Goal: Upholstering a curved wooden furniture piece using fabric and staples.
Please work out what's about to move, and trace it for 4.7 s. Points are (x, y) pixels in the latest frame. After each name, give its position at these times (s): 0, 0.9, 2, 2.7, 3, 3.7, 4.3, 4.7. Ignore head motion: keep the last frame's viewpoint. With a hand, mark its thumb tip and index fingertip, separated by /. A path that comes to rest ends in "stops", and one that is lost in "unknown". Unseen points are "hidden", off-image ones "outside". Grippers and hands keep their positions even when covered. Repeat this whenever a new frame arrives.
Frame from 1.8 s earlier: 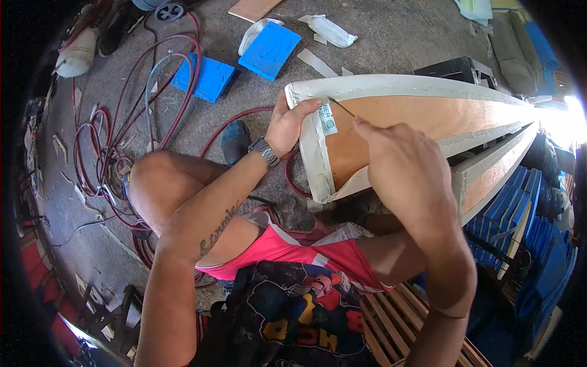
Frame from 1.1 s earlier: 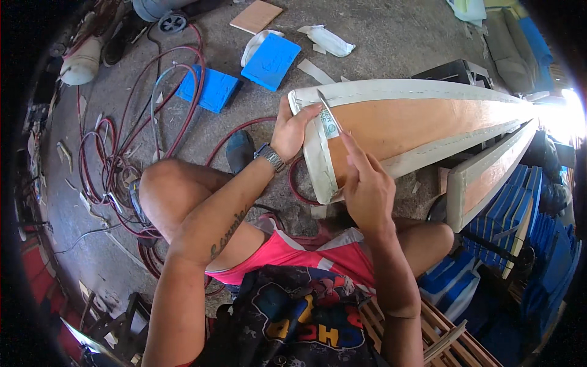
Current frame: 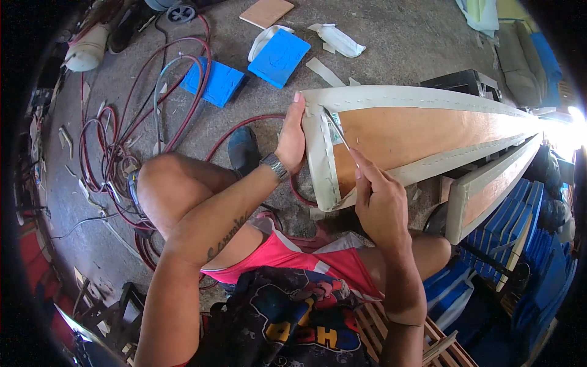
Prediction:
screwdriver with yellow and black handle: (345, 142) (342, 141) (446, 155) (368, 140) (341, 121) (333, 150) (314, 137) (301, 133)
left hand: (294, 90)/(329, 99) (296, 93)/(315, 95) (325, 82)/(326, 91) (324, 88)/(314, 85) (278, 43)/(295, 48) (286, 73)/(310, 78) (296, 77)/(312, 81) (298, 75)/(316, 79)
right hand: (362, 174)/(354, 151) (350, 173)/(346, 150) (440, 160)/(442, 140) (371, 158)/(373, 140) (352, 145)/(351, 126) (345, 185)/(341, 159) (306, 199)/(322, 154) (286, 163)/(302, 137)

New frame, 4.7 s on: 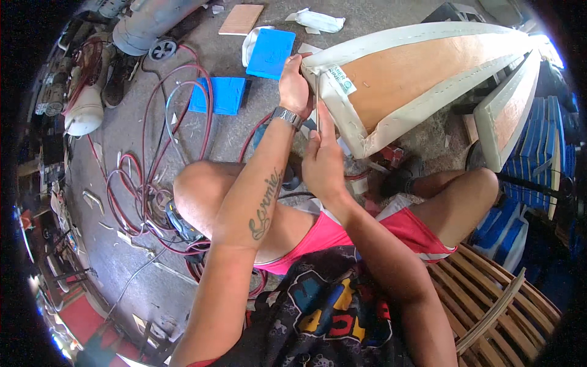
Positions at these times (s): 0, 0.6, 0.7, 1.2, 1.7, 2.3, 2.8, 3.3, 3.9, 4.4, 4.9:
screwdriver with yellow and black handle: (318, 103) (321, 92) (324, 93) (329, 82) (313, 94) (371, 125) (403, 146) (414, 153) (406, 151) stops
long plywood panel with white fabric and green label: (422, 67) (425, 64) (425, 64) (424, 60) (427, 64) (447, 68) (447, 54) (447, 63) (443, 62) (454, 64) (444, 63)
left hand: (295, 55)/(312, 54) (280, 58)/(297, 59) (284, 59)/(307, 61) (294, 60)/(318, 56) (297, 63)/(323, 65) (310, 68)/(303, 63) (264, 55)/(258, 60) (295, 72)/(296, 67) (297, 82)/(288, 76) (300, 76)/(296, 66) (282, 56)/(278, 58)
right hand: (314, 135)/(320, 106) (338, 135)/(331, 102) (343, 129)/(333, 101) (356, 108)/(340, 91) (313, 119)/(320, 94) (377, 160)/(370, 155) (401, 161)/(397, 158) (405, 154)/(399, 153) (397, 156)/(391, 155) (395, 157)/(390, 156) (392, 159)/(388, 158)

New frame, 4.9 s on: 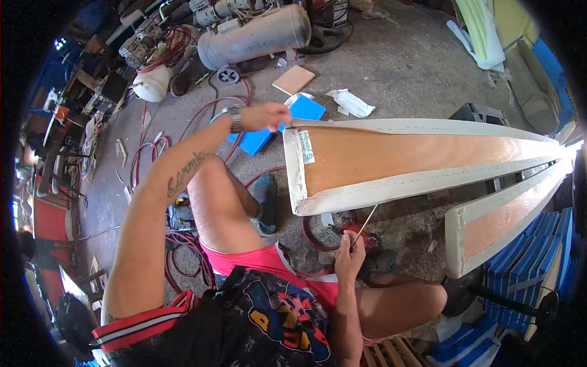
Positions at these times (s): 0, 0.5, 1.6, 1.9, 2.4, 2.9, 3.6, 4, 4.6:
screwdriver with yellow and black handle: (360, 231) (361, 223) (327, 223) (335, 209) (330, 193) (312, 191) (307, 184) (301, 166) (302, 157)
long plywood panel with white fabric and green label: (411, 155) (412, 152) (383, 155) (389, 156) (395, 154) (398, 155) (395, 156) (395, 154) (388, 154)
left hand: (284, 123)/(284, 123) (296, 144)/(295, 126) (303, 208)/(294, 205) (317, 199)/(293, 199) (299, 136)/(288, 125) (298, 119)/(313, 130) (295, 123)/(313, 132) (288, 125)/(309, 132) (296, 133)/(308, 129)
right hand: (346, 235)/(344, 234) (356, 235)/(358, 220) (340, 238)/(333, 222) (352, 236)/(344, 215) (349, 214)/(338, 197) (321, 228)/(314, 199) (313, 223)/(310, 187) (315, 196)/(311, 173) (309, 187)/(308, 167)

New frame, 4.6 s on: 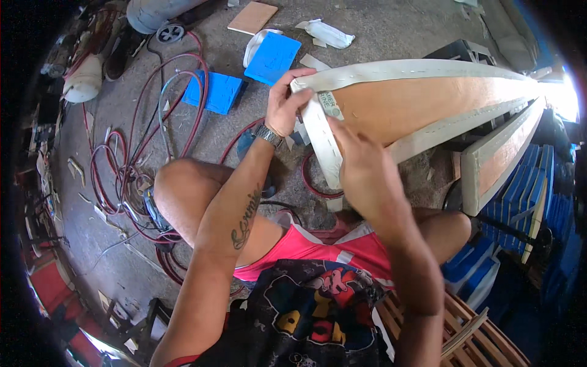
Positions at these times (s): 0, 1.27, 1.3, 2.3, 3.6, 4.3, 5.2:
screwdriver with yellow and black handle: (326, 116) (329, 108) (335, 120) (401, 110) stops
left hand: (298, 80)/(310, 74) (290, 65)/(290, 75) (294, 65)/(288, 74) (286, 99)/(291, 98) (301, 98)/(303, 98) (292, 99)/(295, 99) (300, 102)/(297, 97)
right hand: (342, 154)/(334, 127) (362, 132)/(344, 110) (369, 141)/(351, 119) (297, 126)/(301, 108) (312, 97)/(305, 90) (313, 98)/(308, 91) (307, 98)/(306, 89)

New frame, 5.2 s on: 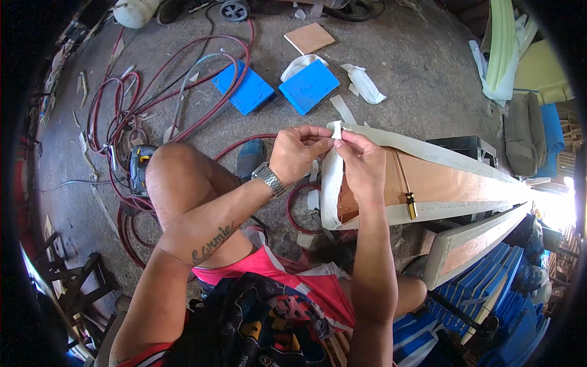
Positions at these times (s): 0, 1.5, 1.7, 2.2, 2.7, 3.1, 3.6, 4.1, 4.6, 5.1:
long plywood panel with white fabric and green label: (426, 183) (423, 180) (423, 180) (423, 181) (420, 180) (419, 178) (420, 180) (423, 184) (431, 180) (439, 185)
left hand: (329, 142)/(326, 136) (326, 144)/(326, 146) (330, 142)/(331, 146) (332, 139)/(331, 143) (328, 141)/(326, 139) (328, 141)/(327, 138) (331, 142)/(327, 141) (330, 148)/(325, 142) (322, 139)/(324, 142) (287, 102)/(287, 105)
right hand: (336, 141)/(337, 133) (334, 151)/(334, 143) (335, 151)/(335, 142) (338, 138)/(337, 139) (339, 142)/(338, 134) (338, 144)/(335, 135) (338, 144)/(338, 135) (351, 144)/(360, 127) (331, 144)/(341, 131) (324, 143)/(326, 141)

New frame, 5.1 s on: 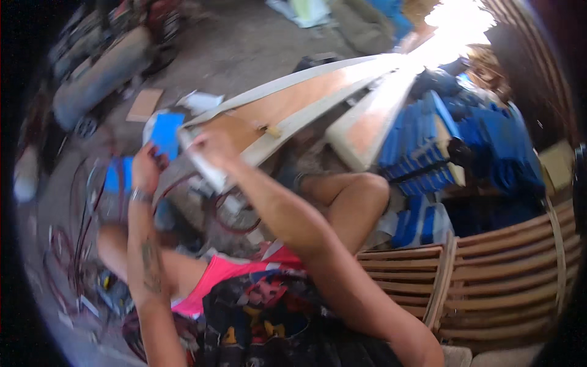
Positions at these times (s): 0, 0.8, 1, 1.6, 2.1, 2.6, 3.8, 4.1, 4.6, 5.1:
long plywood panel with white fabric and green label: (286, 102) (280, 106) (281, 108) (278, 105) (276, 108) (270, 111) (260, 107) stops
left hand: (155, 145)/(157, 147) (198, 154)/(196, 156) (195, 156)/(192, 157) (194, 160)/(194, 163) (191, 162)/(188, 163) (183, 162)/(184, 164) (197, 164)/(198, 166) (198, 167)/(198, 167) (193, 163)/(197, 163) (197, 157)/(204, 159)
right hand: (192, 148)/(194, 146) (199, 145)/(197, 147) (196, 147)/(193, 148) (202, 154)/(193, 154) (201, 156)/(194, 157) (192, 166)/(192, 164) (205, 160)/(199, 157) (205, 160)/(199, 157) (204, 160)/(197, 156) (205, 157)/(203, 156)

